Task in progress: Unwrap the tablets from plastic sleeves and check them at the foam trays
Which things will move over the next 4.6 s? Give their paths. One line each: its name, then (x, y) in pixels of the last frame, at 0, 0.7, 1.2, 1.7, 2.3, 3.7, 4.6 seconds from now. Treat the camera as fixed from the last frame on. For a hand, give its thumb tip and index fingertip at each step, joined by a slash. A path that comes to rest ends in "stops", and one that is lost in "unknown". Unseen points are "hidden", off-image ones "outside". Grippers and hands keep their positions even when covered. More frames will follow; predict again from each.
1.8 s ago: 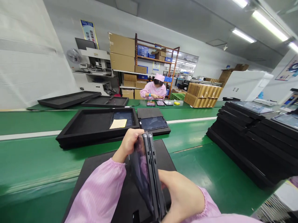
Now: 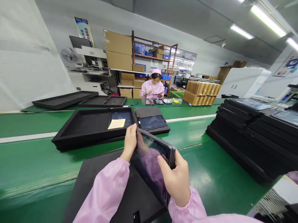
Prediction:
pair of dark gray tablets: (153, 162) (149, 168) (150, 167) (135, 162) (130, 162) (132, 160) (136, 177)
left hand: (136, 123)/(138, 128) (138, 125)/(140, 132) (138, 125)/(139, 132) (115, 114)/(121, 125) (114, 115)/(120, 125) (119, 115)/(124, 126) (119, 125)/(136, 136)
right hand: (160, 155)/(158, 147) (157, 164)/(151, 145) (156, 166)/(151, 144) (143, 206)/(141, 163) (141, 213)/(132, 172) (148, 197)/(139, 171) (136, 199)/(140, 153)

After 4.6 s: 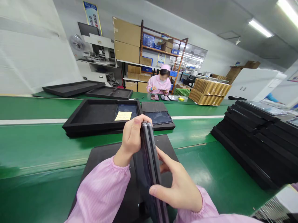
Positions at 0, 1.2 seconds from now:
pair of dark gray tablets: (150, 170) (121, 152)
left hand: (139, 116)/(151, 130) (92, 102)/(117, 122)
right hand: (148, 191)/(150, 147) (132, 182)/(129, 155)

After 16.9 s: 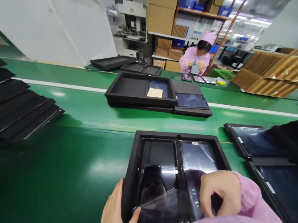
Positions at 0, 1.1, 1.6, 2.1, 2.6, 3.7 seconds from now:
clear plastic sleeve: (200, 169) (200, 169) (200, 169) (200, 169) (222, 177) (209, 176)
clear plastic sleeve: (161, 204) (150, 165) (162, 175) (165, 166) stops
left hand: (130, 203)/(117, 180) (142, 164)/(138, 152) (152, 197)/(164, 180) (183, 203)/(201, 196) (188, 210)/(192, 212) (188, 213)/(192, 222)
right hand: outside (168, 137)/(163, 131) (212, 148)/(207, 145) (208, 149)/(203, 143) (226, 181)/(218, 174) (269, 188)/(261, 184)

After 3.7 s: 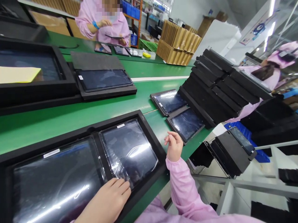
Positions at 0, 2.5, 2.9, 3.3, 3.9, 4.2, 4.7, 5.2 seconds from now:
black tablet: (129, 152) (129, 152) (129, 152) (129, 152) (128, 152) (129, 153) (102, 185) (81, 191)
clear plastic sleeve: (129, 153) (115, 153) (124, 154) (91, 166) (126, 154) (128, 155) (102, 185) (81, 192)
left hand: (121, 195)/(125, 198) (99, 182)/(101, 164) (118, 179)/(112, 160) (114, 180)/(110, 157) (116, 179)/(107, 160) (124, 167)/(110, 155) outside/(65, 181) (41, 210)/(27, 201)
right hand: (168, 134)/(166, 134) (152, 150)/(150, 143) (143, 155)/(137, 143) (120, 201)/(104, 220) (144, 163)/(134, 153) (138, 160)/(136, 149) (112, 173)/(121, 161) (95, 169)/(100, 169)

